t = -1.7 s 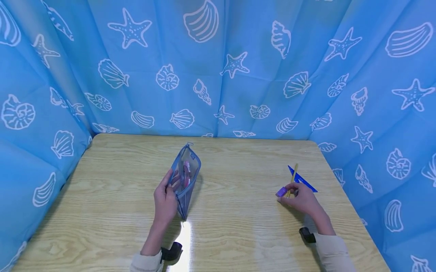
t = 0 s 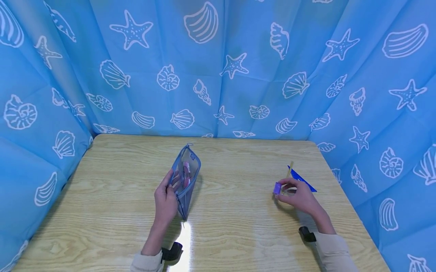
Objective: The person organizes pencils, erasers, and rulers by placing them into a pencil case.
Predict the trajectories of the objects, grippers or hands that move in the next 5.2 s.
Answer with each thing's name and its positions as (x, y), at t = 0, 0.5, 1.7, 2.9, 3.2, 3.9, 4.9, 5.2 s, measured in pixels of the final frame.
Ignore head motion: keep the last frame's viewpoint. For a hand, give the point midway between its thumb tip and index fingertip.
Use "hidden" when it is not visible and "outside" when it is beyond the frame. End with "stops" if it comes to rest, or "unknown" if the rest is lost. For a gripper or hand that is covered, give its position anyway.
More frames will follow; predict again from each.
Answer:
purple eraser: (277, 189) (272, 185) (250, 184) (226, 175) (221, 170) (208, 163) (191, 160) (187, 163)
right hand: (278, 188) (273, 185) (252, 184) (229, 175) (224, 171) (212, 163) (196, 160) (192, 162)

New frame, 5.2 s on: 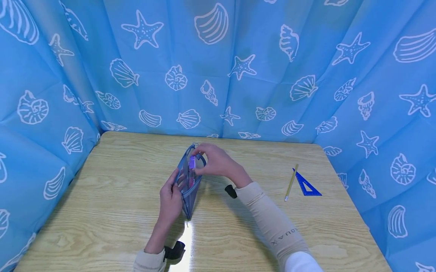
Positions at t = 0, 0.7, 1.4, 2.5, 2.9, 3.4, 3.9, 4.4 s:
right hand: (197, 162) (195, 166) (230, 163) (282, 171) (292, 174) (299, 177) (294, 177) (291, 177)

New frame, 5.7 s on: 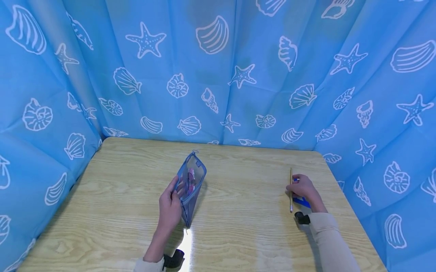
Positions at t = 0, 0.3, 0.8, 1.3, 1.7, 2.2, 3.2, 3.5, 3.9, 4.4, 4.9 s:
yellow pencil: (291, 190) (290, 189) (290, 186) (287, 185) (283, 184) (278, 185) (248, 185) (239, 179) (231, 169) (219, 160) (206, 160)
right hand: (291, 180) (291, 178) (290, 177) (286, 175) (283, 174) (279, 174) (251, 170) (243, 167) (234, 162) (222, 154) (211, 152)

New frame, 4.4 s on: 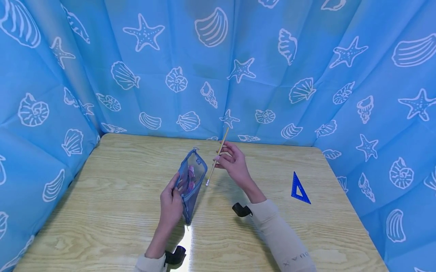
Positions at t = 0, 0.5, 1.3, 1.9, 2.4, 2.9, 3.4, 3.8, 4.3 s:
blue mesh pencil case: (191, 184) (191, 184) (190, 185) (190, 186) (190, 186) (188, 184) (183, 185) (178, 186) (182, 185)
yellow pencil: (218, 156) (205, 156) (195, 161) (186, 173) (187, 176) (183, 180) (179, 180) (174, 180) (178, 182)
left hand: (182, 178) (182, 178) (182, 177) (183, 178) (182, 177) (178, 179) (171, 181) (165, 183) (169, 181)
right hand: (221, 149) (210, 148) (199, 158) (196, 163) (199, 161) (227, 161) (275, 171) (297, 177) (300, 183)

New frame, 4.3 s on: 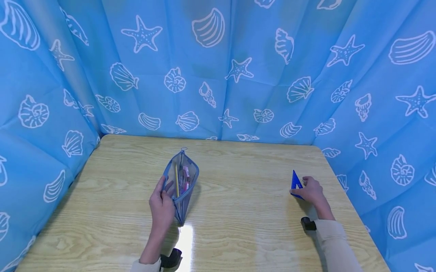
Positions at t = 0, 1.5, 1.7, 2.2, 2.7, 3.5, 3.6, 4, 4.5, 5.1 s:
blue triangular ruler: (297, 186) (294, 194) (293, 194) (293, 195) (294, 196) (284, 187) (282, 186) (272, 182) (257, 181) (241, 173)
left hand: (169, 181) (177, 176) stops
right hand: (299, 182) (294, 191) (294, 191) (293, 190) (294, 189) (287, 180) (285, 178) (277, 173) (262, 172) (246, 165)

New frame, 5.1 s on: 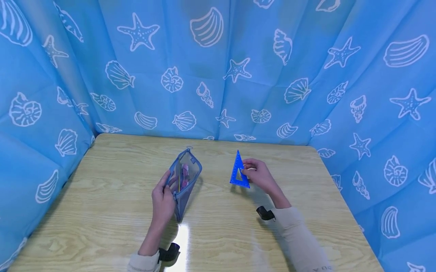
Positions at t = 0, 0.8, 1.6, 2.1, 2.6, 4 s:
blue triangular ruler: (239, 174) (210, 162) (193, 169) (190, 174) (188, 176) (193, 186)
left hand: (174, 176) (176, 176) (175, 176) (174, 176) (175, 176) (191, 175)
right hand: (243, 165) (215, 154) (198, 162) (195, 166) (192, 168) (244, 169)

